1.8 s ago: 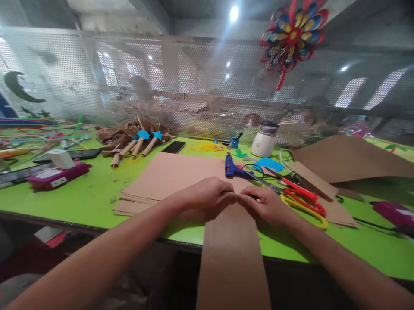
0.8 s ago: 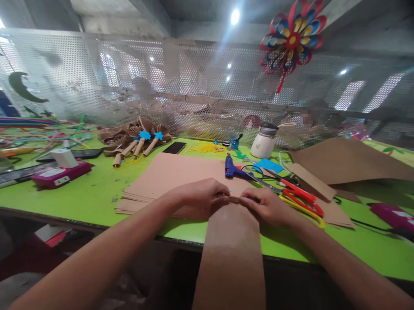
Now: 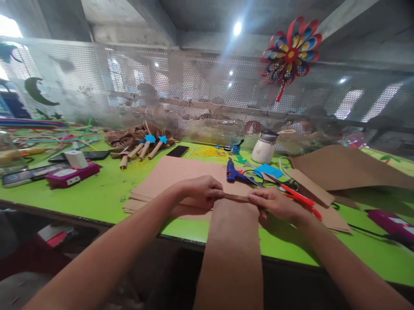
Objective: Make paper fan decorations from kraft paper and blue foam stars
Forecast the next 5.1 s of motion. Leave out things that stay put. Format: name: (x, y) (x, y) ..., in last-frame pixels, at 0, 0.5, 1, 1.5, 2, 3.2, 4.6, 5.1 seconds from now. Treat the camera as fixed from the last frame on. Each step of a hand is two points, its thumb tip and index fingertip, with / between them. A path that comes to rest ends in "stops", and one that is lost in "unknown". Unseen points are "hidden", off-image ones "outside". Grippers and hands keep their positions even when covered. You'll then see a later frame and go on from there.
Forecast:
long kraft paper strip: (232, 252) (251, 229) (245, 222) (223, 248) (228, 246) (226, 252) (237, 248) (254, 243)
left hand: (228, 196)/(217, 203) (228, 187)/(221, 197) (230, 196)/(231, 202) (230, 193)/(231, 198) (219, 193)/(219, 196) (214, 194)/(220, 199) (225, 178)/(219, 189) (229, 187)/(225, 197)
right hand: (249, 198)/(252, 209) (245, 197)/(232, 185) (238, 184)/(235, 191) (228, 195)/(233, 202) (233, 196)/(235, 198) (234, 197)/(236, 201) (241, 195)/(236, 198) (236, 187)/(232, 191)

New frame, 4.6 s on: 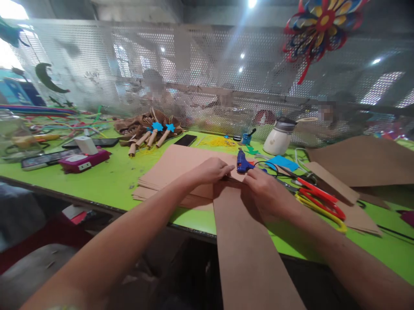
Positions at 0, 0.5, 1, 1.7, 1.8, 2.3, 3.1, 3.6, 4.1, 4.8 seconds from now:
long kraft paper strip: (246, 241) (266, 238) (265, 234) (260, 238) (259, 238) (259, 240) (266, 236) (245, 236) (255, 237) (242, 235)
left hand: (235, 168)/(228, 180) (241, 178)/(235, 188) (243, 178)/(240, 186) (247, 182)/(237, 190) (245, 180)/(235, 189) (244, 183)/(238, 189) (242, 180)/(244, 190) (238, 177)/(231, 182) (235, 175)/(234, 184) (233, 178)/(228, 185)
right hand: (251, 187)/(246, 190) (248, 179)/(243, 182) (254, 175)/(248, 166) (246, 175)/(251, 185) (247, 173)/(253, 185) (246, 177)/(249, 183) (251, 173)/(254, 181) (251, 173)/(257, 181) (254, 173)/(256, 179) (249, 177)/(251, 184)

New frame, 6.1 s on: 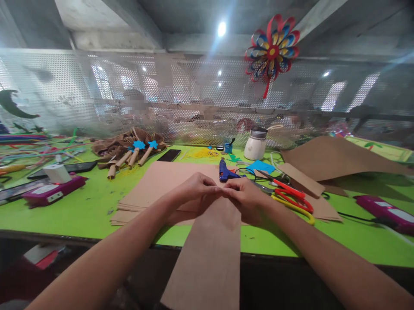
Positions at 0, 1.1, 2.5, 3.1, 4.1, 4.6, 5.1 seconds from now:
long kraft paper strip: (211, 246) (207, 244) (221, 253) (219, 254) (209, 255) (215, 255) (213, 254)
left hand: (221, 191)/(216, 198) (216, 174)/(221, 180) (218, 198)/(217, 200) (211, 201)/(217, 202) (218, 200)/(216, 201) (224, 198)/(221, 200) (220, 200)/(219, 203)
right hand: (222, 192)/(226, 198) (230, 188)/(227, 191) (223, 200)/(223, 201) (231, 201)/(227, 202) (227, 201)/(227, 200) (225, 199)/(224, 201) (229, 202)/(229, 205)

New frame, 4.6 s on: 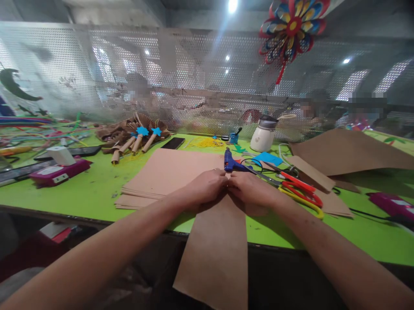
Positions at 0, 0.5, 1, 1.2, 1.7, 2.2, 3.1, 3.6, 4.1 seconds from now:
long kraft paper strip: (217, 241) (215, 240) (217, 242) (217, 244) (215, 236) (226, 232) (236, 234) (230, 238) (228, 238)
left hand: (228, 187)/(225, 189) (224, 189)/(223, 192) (215, 188)/(218, 190) (218, 190)/(217, 192) (216, 167)/(215, 176) (222, 180)/(215, 188) (227, 180)/(228, 187) (225, 188)/(224, 191) (223, 189)/(216, 192)
right hand: (229, 189)/(228, 190) (233, 191)/(233, 195) (236, 194)/(237, 197) (235, 194)/(236, 197) (233, 186)/(231, 189) (231, 184)/(228, 187) (227, 178)/(235, 186) (227, 187)/(227, 191) (228, 187)/(232, 193)

